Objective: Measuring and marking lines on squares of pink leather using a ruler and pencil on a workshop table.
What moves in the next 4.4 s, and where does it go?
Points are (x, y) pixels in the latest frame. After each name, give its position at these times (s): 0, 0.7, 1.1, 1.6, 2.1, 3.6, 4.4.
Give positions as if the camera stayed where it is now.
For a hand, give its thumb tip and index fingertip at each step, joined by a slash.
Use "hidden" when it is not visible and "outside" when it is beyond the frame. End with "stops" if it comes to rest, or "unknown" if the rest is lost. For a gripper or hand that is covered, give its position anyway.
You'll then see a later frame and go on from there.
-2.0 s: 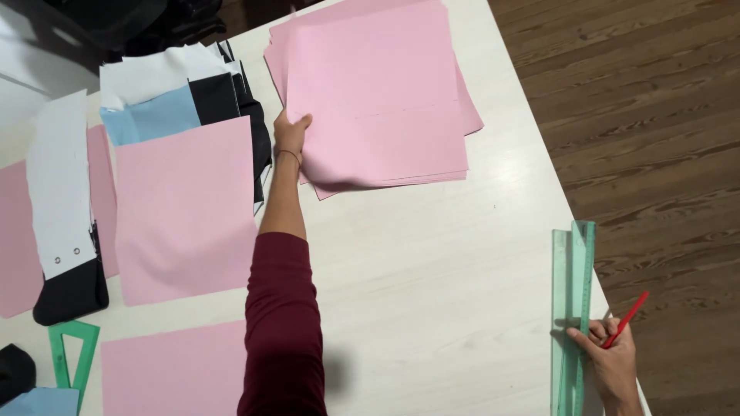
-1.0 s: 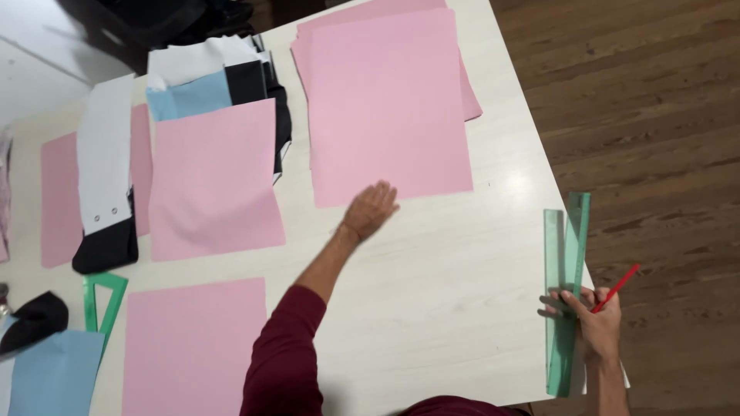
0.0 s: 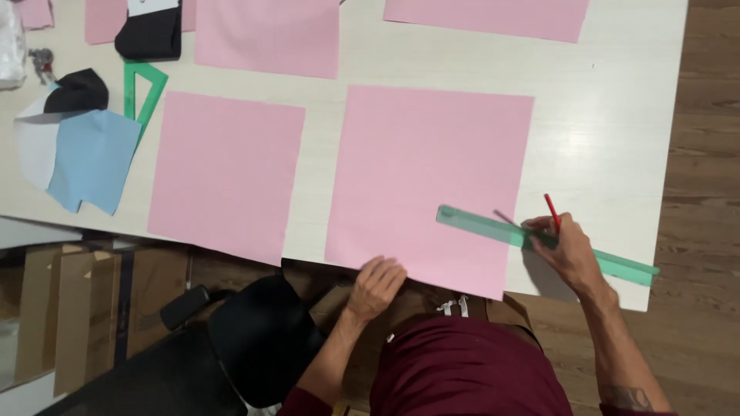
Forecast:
green straight ruler: (543, 244) (534, 235) (533, 228) (537, 230) (537, 228) (528, 227) (532, 215)
red pencil: (554, 215) (550, 235) (560, 241) (565, 244) (591, 246) (469, 214) (552, 276)
pink leather square: (430, 185) (432, 156) (423, 154) stops
left hand: (404, 274)/(405, 269) (451, 251)/(453, 227) (453, 249)/(450, 223) (453, 251)/(451, 228) (454, 250)/(453, 229) (450, 248)/(449, 228) (452, 253)/(448, 213)
right hand: (531, 241)/(538, 233) (508, 246)/(524, 224) (514, 238)/(542, 221) (518, 237)/(545, 224) (589, 242)/(579, 247) (447, 213)/(454, 214) (557, 249)/(557, 230)

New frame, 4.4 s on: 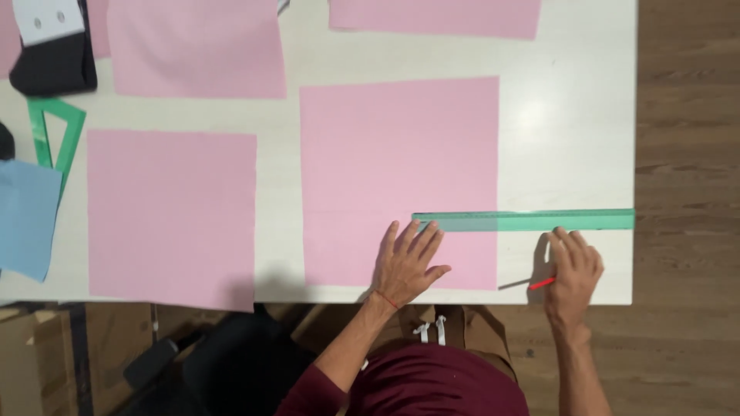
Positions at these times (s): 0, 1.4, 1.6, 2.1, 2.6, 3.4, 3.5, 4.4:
green straight ruler: (524, 221) (527, 161) stops
red pencil: (552, 280) (547, 221) (548, 220) (545, 217) (458, 145) (457, 151) (457, 152) (559, 166)
left hand: (447, 270)/(438, 228) (437, 218)/(428, 176) stops
right hand: (552, 251)/(549, 232) (566, 196)/(550, 169) (566, 195)/(549, 168) (562, 191)/(548, 166) (429, 156)/(435, 145) (433, 159)/(440, 155) (432, 157)/(439, 153) (553, 149)/(547, 134)

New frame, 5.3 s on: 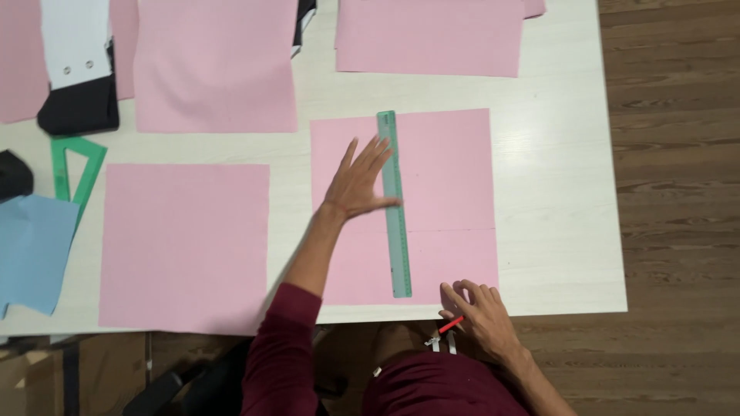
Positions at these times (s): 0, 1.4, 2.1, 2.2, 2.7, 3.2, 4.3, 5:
green straight ruler: (394, 205) (410, 215) (408, 215) (408, 214) (409, 211) (408, 210) (404, 196) (408, 190)
red pencil: (456, 322) (459, 325) (455, 199) (446, 194) (442, 193) (437, 195) (489, 295) (491, 292)
left hand: (403, 208)/(391, 148) (412, 233)/(409, 171) (411, 232)/(407, 170) (412, 232)/(408, 170) (412, 229)/(408, 167) (411, 230)/(408, 168) (409, 215)/(404, 151) (411, 212)/(406, 146)
right hand: (443, 315)/(443, 283) (446, 309)/(445, 285) (436, 192)/(445, 189) (430, 188)/(439, 187) (430, 185)/(437, 187) (424, 188)/(432, 190) (476, 285)/(481, 290) (479, 288)/(482, 285)

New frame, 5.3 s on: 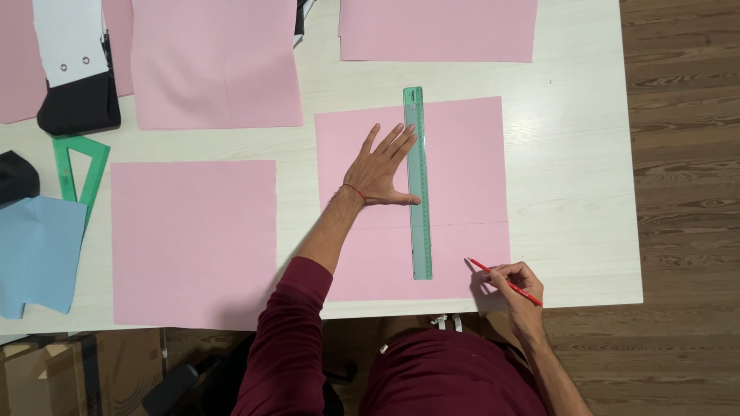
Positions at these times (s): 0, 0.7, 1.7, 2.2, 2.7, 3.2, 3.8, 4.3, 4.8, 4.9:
green straight ruler: (419, 184) (415, 185) (416, 187) (316, 217) (291, 222) (298, 222) stops
red pencil: (504, 282) (447, 133) (495, 286) (417, 259) (376, 246) (431, 235) (484, 238) (519, 234) (549, 229) (554, 233)
left hand: (421, 206)/(414, 136) (420, 203)/(412, 138) (420, 207)/(414, 139) (339, 246)/(332, 187) (343, 272)/(330, 217) (344, 270)/(329, 216) stops
right hand: (493, 277)/(497, 275) (435, 125)/(444, 124) (480, 284)/(483, 282) (411, 255)/(414, 251) (363, 247)/(371, 243) (417, 237)/(424, 234) (471, 237)/(477, 234) (499, 236)/(505, 231) (536, 229)/(542, 225) (540, 234)/(547, 230)

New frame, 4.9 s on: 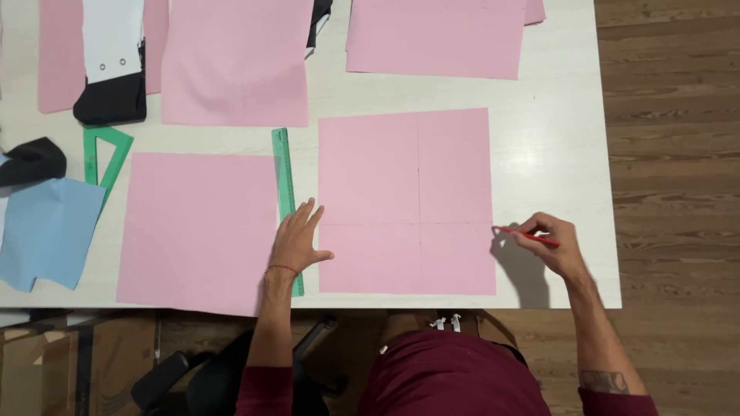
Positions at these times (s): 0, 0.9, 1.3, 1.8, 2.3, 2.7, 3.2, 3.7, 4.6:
green straight ruler: (288, 211) (288, 211) (288, 211) (288, 211) (288, 211) (298, 218) (344, 195) (513, 244) (505, 224)
red pencil: (526, 236) (510, 252) (510, 257) (460, 145) (450, 143) (468, 254) (488, 256) (531, 260) (517, 224)
pink leather square: (407, 203) (417, 196) (282, 108) (249, 50) (236, 23) stops
pink leather square: hidden outside outside outside (439, 14) (449, 140) (433, 180) stops
left hand: (332, 259)/(321, 208) (342, 202)/(325, 195) (187, 72)/(192, 76) (165, 58)/(161, 54) (286, 163)/(273, 134) (300, 181)/(298, 127) (265, 125)/(258, 101) (436, 222)/(428, 212) (404, 260)/(380, 213)
right hand: (514, 236)/(521, 233) (493, 259)/(497, 240) (488, 253)/(495, 246) (459, 138)/(457, 128) (442, 137)/(436, 108) (460, 251)/(451, 219) (473, 252)/(460, 231) (513, 261)/(517, 230) (509, 235)/(502, 213)

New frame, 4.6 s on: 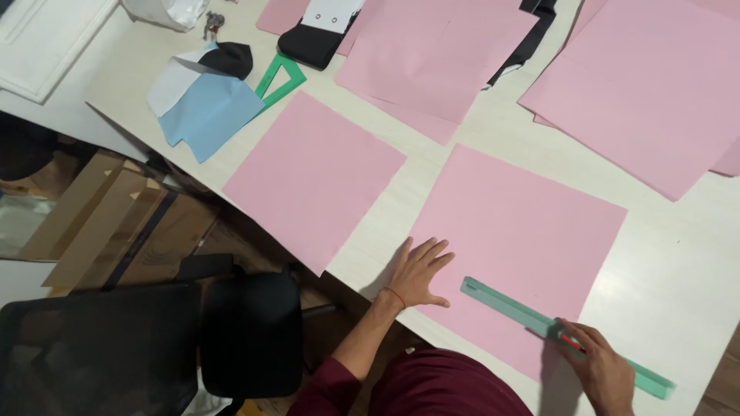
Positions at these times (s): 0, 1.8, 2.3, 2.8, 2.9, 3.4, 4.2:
green straight ruler: (563, 335) hidden (587, 323) stops
red pencil: (575, 343) hidden (526, 170) (483, 294) (517, 301) (585, 317) (554, 372)
pink leather square: (434, 46) (427, 49) (408, 50) stops
blue and white leather panel: hidden hidden (541, 84) (514, 226) (514, 230) (519, 227) (488, 280)
left hand: (448, 307)/(451, 253) (449, 104)/(449, 96) (423, 119)/(439, 122) (419, 196)/(401, 166) (420, 194)/(401, 162) (435, 224)/(426, 205) (412, 262)/(394, 240)

